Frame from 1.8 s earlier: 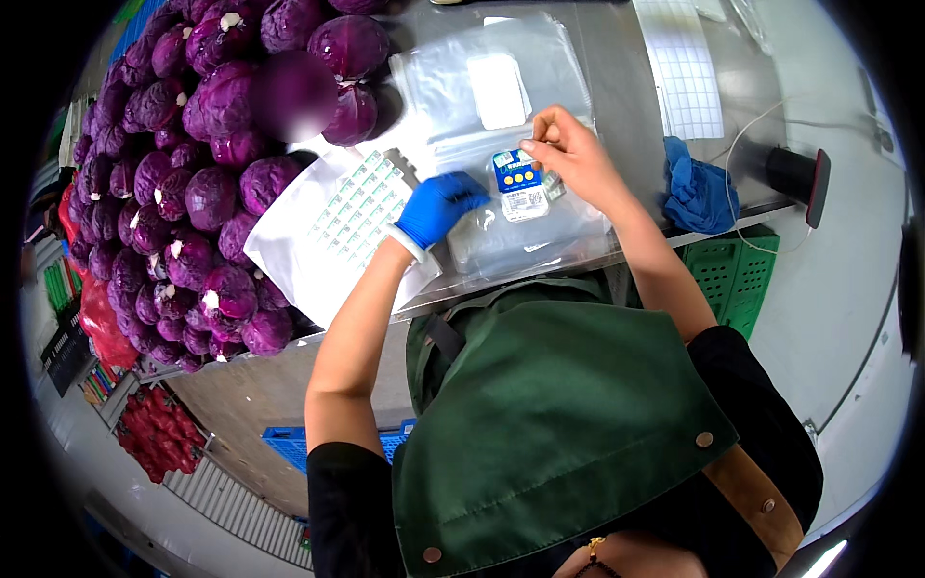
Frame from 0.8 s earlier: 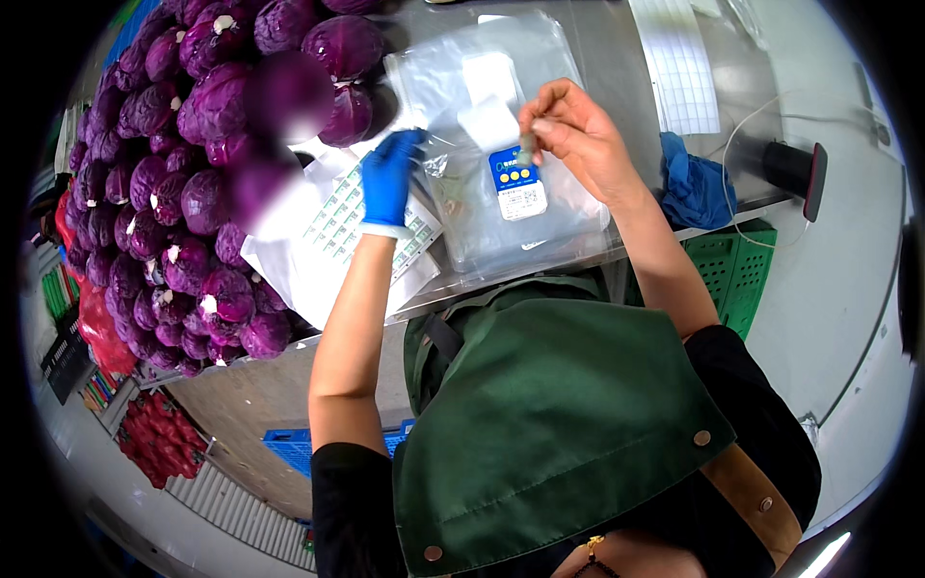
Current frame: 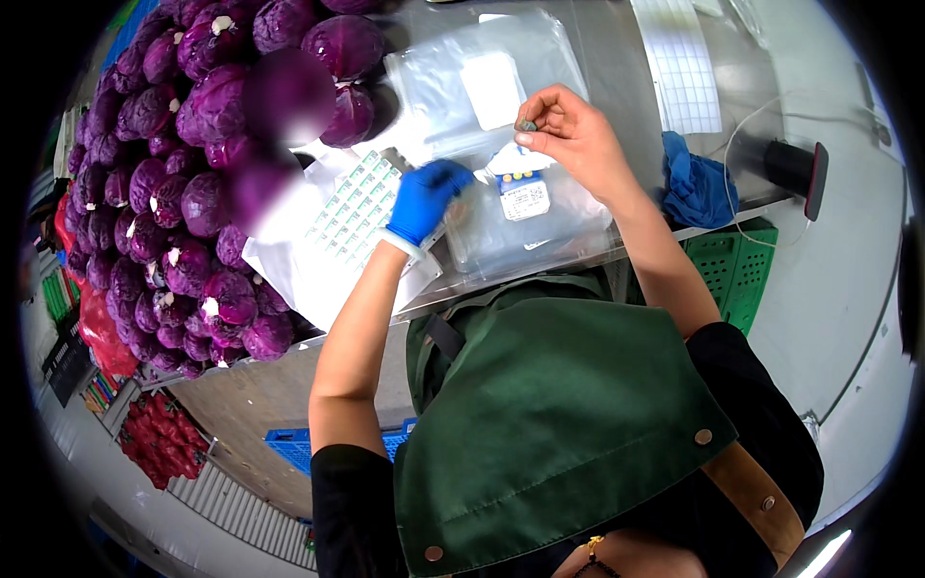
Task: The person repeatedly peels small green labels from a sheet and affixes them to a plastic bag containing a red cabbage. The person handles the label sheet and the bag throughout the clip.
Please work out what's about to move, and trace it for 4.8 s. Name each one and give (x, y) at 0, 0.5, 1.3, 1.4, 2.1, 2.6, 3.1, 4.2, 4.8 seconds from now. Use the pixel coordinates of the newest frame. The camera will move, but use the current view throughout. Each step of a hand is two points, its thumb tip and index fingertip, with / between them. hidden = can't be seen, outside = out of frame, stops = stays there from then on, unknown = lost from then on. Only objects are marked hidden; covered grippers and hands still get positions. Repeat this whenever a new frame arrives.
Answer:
sheet of green labels: (363, 214) (363, 214) (363, 214) (363, 214) (374, 230) (421, 251) (386, 252) (386, 235) (386, 235)
clear plastic bag with blue label: (517, 171) (521, 201) stops
small green labels: (526, 127) (494, 175) (503, 156) hidden hidden hidden hidden hidden hidden
small green labels: hidden hidden hidden hidden hidden (408, 183) (519, 167) (504, 157) (503, 155)
left hand: (459, 176)/(461, 175) (482, 186)/(479, 173) (495, 234)/(494, 219) (494, 229)/(492, 216) (357, 178)/(338, 148) (402, 201)/(404, 190) (390, 192)/(381, 172) (488, 233)/(488, 209) (475, 206)/(471, 188)
right hand: (519, 141)/(526, 120) (498, 182)/(495, 160) (508, 153)/(525, 144) (517, 146)/(535, 136) (406, 216)/(404, 192) (413, 190)/(425, 170) (513, 158)/(517, 159) (512, 155)/(515, 140) (504, 163)/(510, 149)

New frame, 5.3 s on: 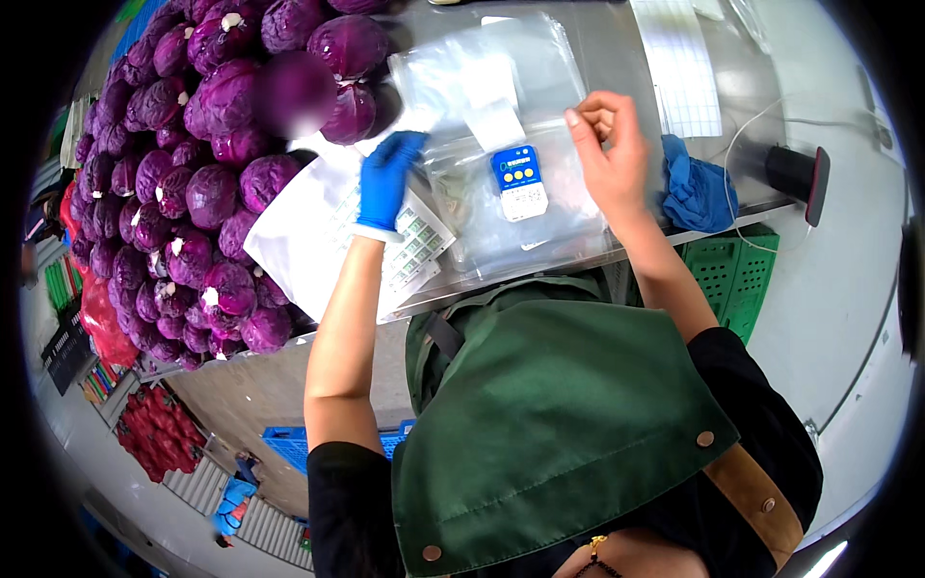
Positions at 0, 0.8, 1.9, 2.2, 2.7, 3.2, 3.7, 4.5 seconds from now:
sheet of green labels: (390, 236) (416, 236) (470, 251) (484, 256) (480, 228) (469, 216) (444, 229) (430, 236)
clear plastic bag with blue label: (494, 137) (511, 185) stops
left hand: (417, 146)/(422, 141) (403, 213)/(393, 202) (463, 234)/(453, 220) (460, 234)/(454, 214) (402, 205)/(394, 180) (397, 179)/(395, 156) (387, 180)/(389, 170) (395, 175)/(394, 174)
right hand: (558, 119)/(576, 107) (675, 192)/(685, 193) (501, 224)/(504, 189) (509, 205)/(535, 199) (529, 194)/(550, 192) (526, 184)/(553, 196) (505, 182)/(507, 150) (530, 126)/(531, 119)

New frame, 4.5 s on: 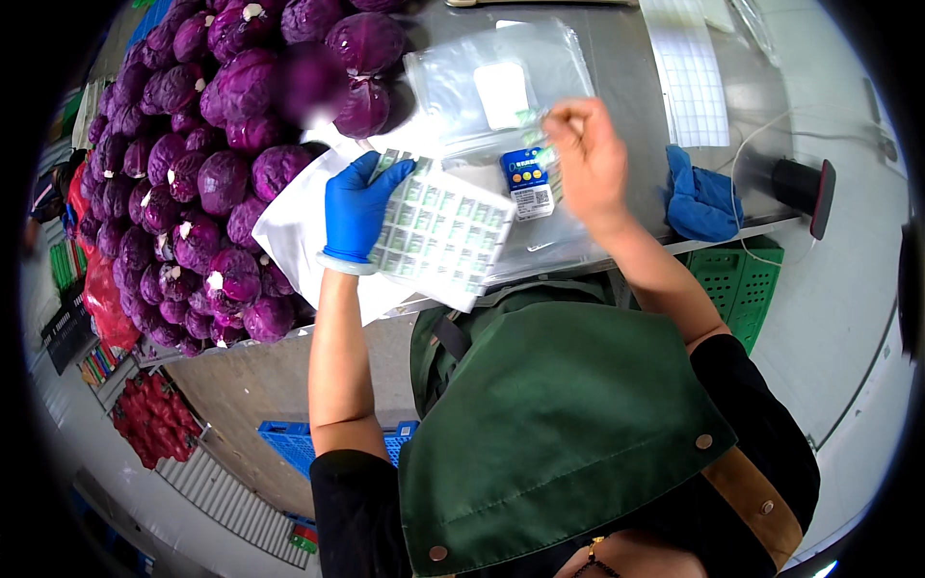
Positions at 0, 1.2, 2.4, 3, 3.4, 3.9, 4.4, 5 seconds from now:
sheet of green labels: (438, 231) (383, 221) (383, 221) (383, 221) (383, 221) (383, 221) (383, 221) (416, 236)
small green labels: (538, 137) (526, 174) (513, 161) (509, 157) (526, 153) (507, 155) hidden hidden
left hand: (407, 169)/(405, 168) (413, 139)/(417, 139) (490, 229)/(485, 215) (469, 203)/(466, 189) (473, 200)/(474, 195) (488, 223)/(482, 209) (372, 135)/(384, 130) (391, 208)/(388, 186)
right hand: (540, 126)/(542, 119) (535, 176)/(537, 169) (519, 158)/(520, 140) (514, 163)/(515, 149) (523, 138)/(534, 129) (516, 157)/(513, 146) (522, 137)/(528, 117) (429, 218)/(425, 192)

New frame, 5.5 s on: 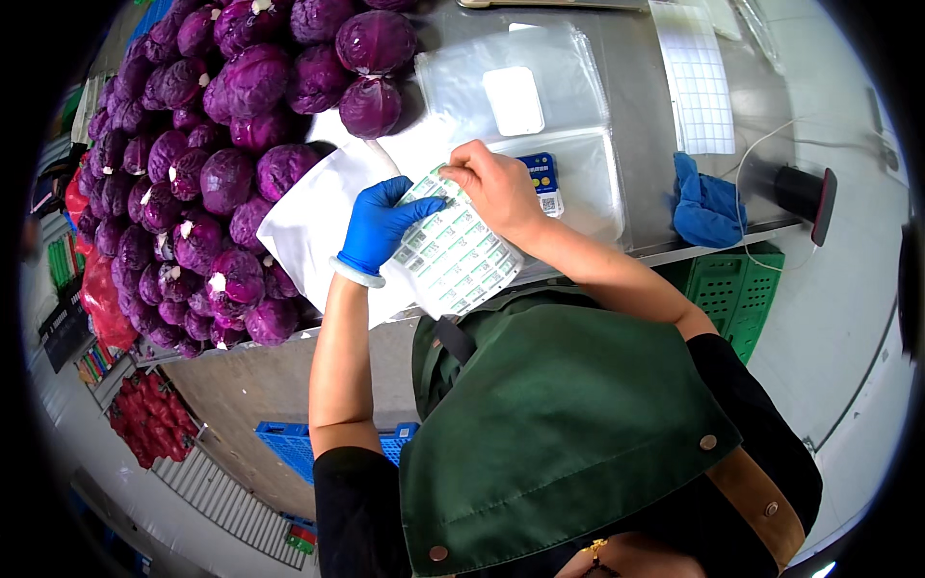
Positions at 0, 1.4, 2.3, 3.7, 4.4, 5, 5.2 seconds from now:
sheet of green labels: (452, 246) (424, 213) (424, 213) (424, 213) (424, 213) (420, 234) (475, 234)
small green labels: (439, 173) (529, 155) (641, 126) (544, 164) (526, 165) hidden hidden
left hand: (439, 201)/(432, 201) (426, 139)/(431, 135) (492, 193)/(497, 179) (405, 130)/(414, 126) (487, 197)/(492, 190) (449, 228)/(454, 216) (474, 220)/(469, 201)
right hand: (445, 174)/(460, 163) (530, 166)/(538, 148) (639, 137)/(656, 123) (549, 163)/(553, 147) (546, 143)/(562, 132) (524, 197)/(529, 176) (503, 216)/(509, 181)

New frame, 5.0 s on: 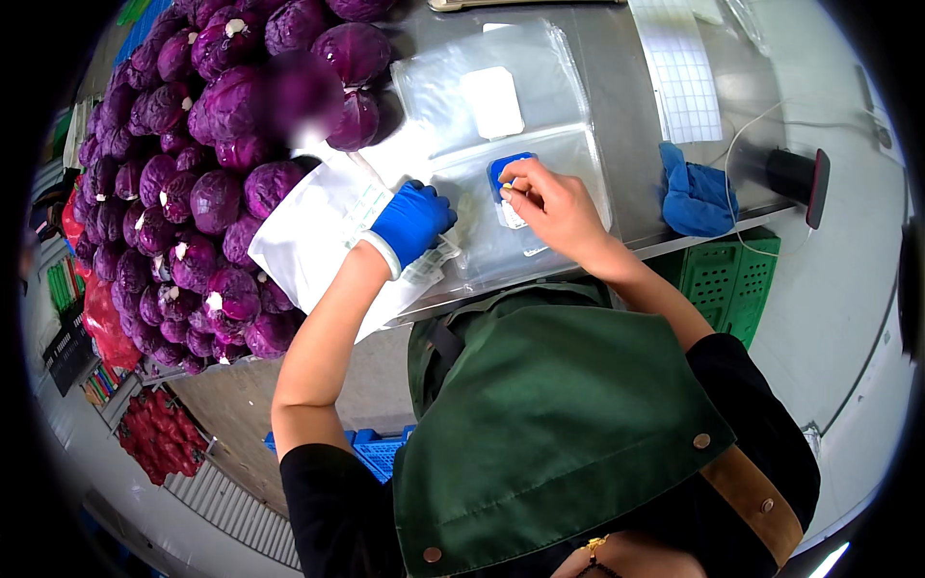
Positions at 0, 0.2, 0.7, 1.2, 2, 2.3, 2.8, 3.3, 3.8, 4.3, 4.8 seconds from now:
sheet of green labels: (405, 243) (452, 243) (472, 248) (473, 255) (443, 225) (437, 242) (432, 249) (382, 221) stops
clear plastic bag with blue label: (519, 198) (519, 198) (519, 198) (519, 198) (519, 198) (519, 198) (519, 198) (519, 198) (501, 159) (518, 196) (521, 199)
small green labels: hidden hidden hidden hidden hidden hidden (504, 183) (508, 175) (540, 175) (524, 152) (504, 154)
left hand: (437, 233)/(441, 221) (458, 225)/(452, 206) (457, 226)/(456, 211) (465, 225)/(465, 201) (395, 182)/(398, 170) (399, 190)/(401, 176) (395, 188)/(394, 180) (469, 225)/(465, 209) (424, 159)/(433, 156) (487, 228)/(484, 215) (454, 189)/(452, 181)
right hand: (505, 200)/(510, 178) (485, 220)/(488, 185) (486, 209)/(495, 193) (493, 198)/(505, 184) (506, 181)/(520, 179) (482, 187)/(483, 147) (496, 164)/(498, 151) (505, 170)/(512, 169) (539, 165)/(537, 163) (514, 158)/(530, 147) (507, 167)/(507, 144)

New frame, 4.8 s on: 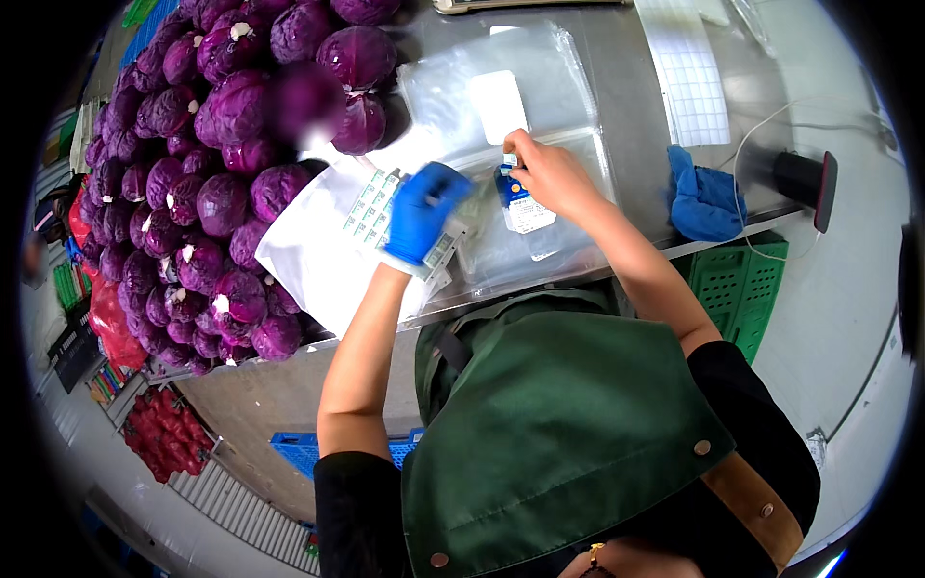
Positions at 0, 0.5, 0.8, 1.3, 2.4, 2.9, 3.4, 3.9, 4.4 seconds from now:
sheet of green labels: (387, 228) (387, 228) (387, 228) (387, 228) (387, 228) (407, 236) (420, 258) (404, 266) (396, 244)
small green labels: (510, 159) (526, 161) (509, 166) (539, 150) hidden hidden hidden hidden hidden
small green labels: hidden hidden hidden hidden hidden hidden (432, 197) (487, 175) (514, 174)
left hand: (460, 194)/(459, 187) (457, 181)/(463, 177) (473, 196)/(467, 183) (472, 193)/(477, 188) (381, 146)/(381, 134) (386, 203)/(384, 171) (406, 218)/(408, 206) (392, 214)/(381, 203) (498, 239)/(496, 222)
right hand: (513, 172)/(514, 148) (532, 153)/(535, 142) (512, 172)/(512, 157) (533, 146)/(536, 139) (513, 198)/(500, 180) (441, 217)/(445, 190) (432, 212)/(442, 184) (483, 161)/(491, 160) (519, 175)/(532, 172)

